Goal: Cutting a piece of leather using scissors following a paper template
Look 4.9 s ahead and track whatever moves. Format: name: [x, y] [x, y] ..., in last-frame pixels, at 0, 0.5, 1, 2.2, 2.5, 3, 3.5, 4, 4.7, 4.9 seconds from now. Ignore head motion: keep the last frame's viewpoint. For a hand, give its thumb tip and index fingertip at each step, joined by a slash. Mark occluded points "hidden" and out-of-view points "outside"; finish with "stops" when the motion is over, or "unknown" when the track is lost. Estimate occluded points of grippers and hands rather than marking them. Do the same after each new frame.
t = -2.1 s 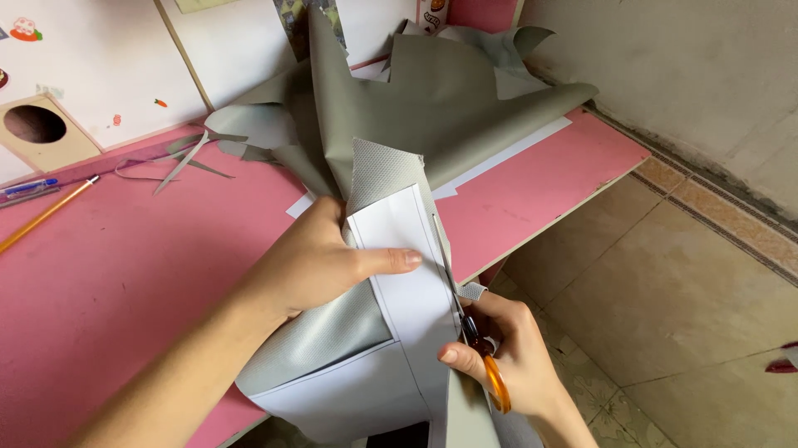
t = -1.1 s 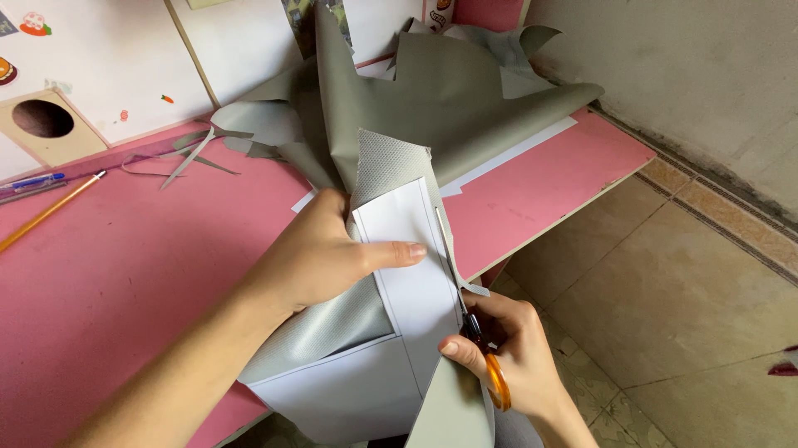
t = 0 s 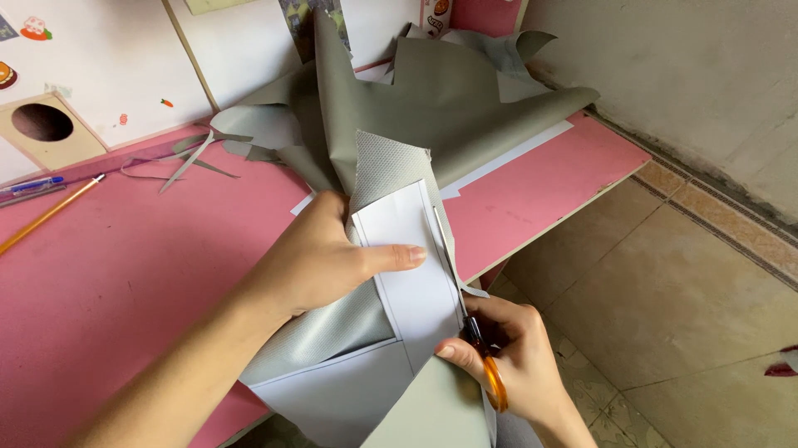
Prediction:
grey leather piece with white paper template: [394, 336] [395, 338] [392, 335] [389, 348] [387, 348] [392, 354] [392, 357] stops
left hand: [420, 255]/[398, 253] [421, 252]/[408, 240] [420, 248]/[406, 245] [422, 238]/[377, 252] [420, 237]/[376, 247] [430, 247]/[396, 259] [432, 250]/[396, 259] [431, 255]/[385, 267] stops
right hand: [436, 343]/[455, 343] [435, 347]/[460, 344] [439, 346]/[444, 325] [427, 341]/[435, 327] [423, 338]/[434, 325] [427, 333]/[437, 326] [433, 340]/[461, 306] [426, 344]/[448, 321] stops

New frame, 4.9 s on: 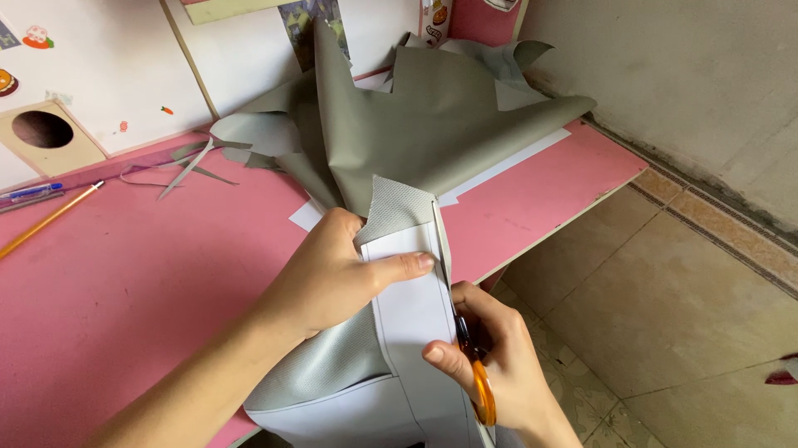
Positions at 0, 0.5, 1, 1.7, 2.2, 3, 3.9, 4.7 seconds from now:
orange-handled scissors: [461, 329] [460, 328] [460, 327] [457, 325] [460, 324] [462, 322] [475, 307] [605, 269]
grey leather piece with white paper template: [391, 368] [390, 365] [390, 367] [388, 370] [392, 378] [391, 386] [403, 385] [473, 325]
left hand: [430, 264]/[381, 271] [432, 262]/[375, 270] [432, 263]/[376, 269] [424, 239]/[390, 264] [434, 253]/[380, 276] [436, 259]/[378, 278] [436, 261]/[383, 272] [364, 311]/[359, 333]
right hand: [422, 345]/[440, 334] [423, 336]/[437, 332] [421, 340]/[434, 327] [419, 335]/[433, 328] [424, 335]/[433, 328] [428, 334]/[436, 328] [436, 321]/[449, 321] [568, 278]/[569, 276]

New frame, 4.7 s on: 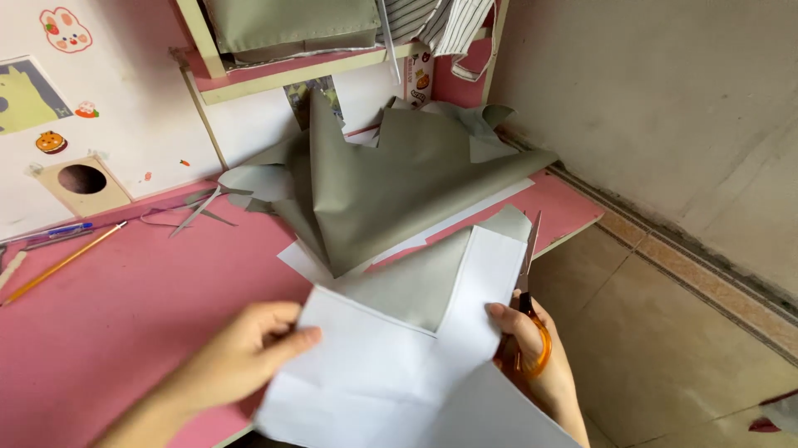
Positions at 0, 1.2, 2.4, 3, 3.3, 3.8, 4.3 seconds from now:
orange-handled scissors: [525, 302] [441, 363] [443, 376] [438, 373] [438, 360] stops
grey leather piece with white paper template: [411, 348] [276, 327] [278, 338] [277, 320] [279, 312] stops
left hand: [320, 334]/[315, 353] [253, 269]/[199, 247] [286, 397]/[289, 339] [400, 318]/[405, 316] [396, 313]/[401, 311] [405, 319]/[408, 305] [399, 313]/[407, 311]
right hand: [495, 310]/[498, 308] [415, 372]/[438, 395] [450, 393]/[421, 383] [414, 383]/[412, 379] [421, 371]/[417, 374] [419, 369]/[414, 374] [412, 364]/[414, 374]

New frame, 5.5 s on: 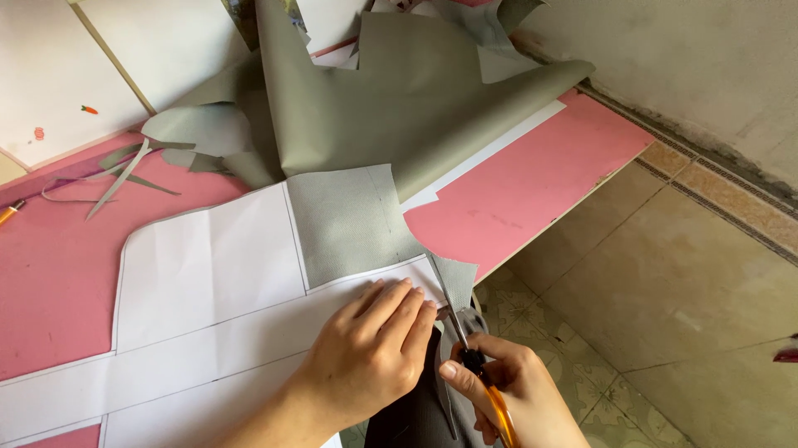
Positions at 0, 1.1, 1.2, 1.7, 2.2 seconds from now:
left hand: [419, 315]/[425, 307] [415, 319]/[421, 317] [416, 326]/[422, 321] [414, 327]/[416, 334] [421, 334]/[418, 329]
right hand: [440, 369]/[454, 374] [445, 368]/[458, 384] [441, 362]/[455, 377] [431, 353]/[445, 373] [430, 359]/[449, 375]

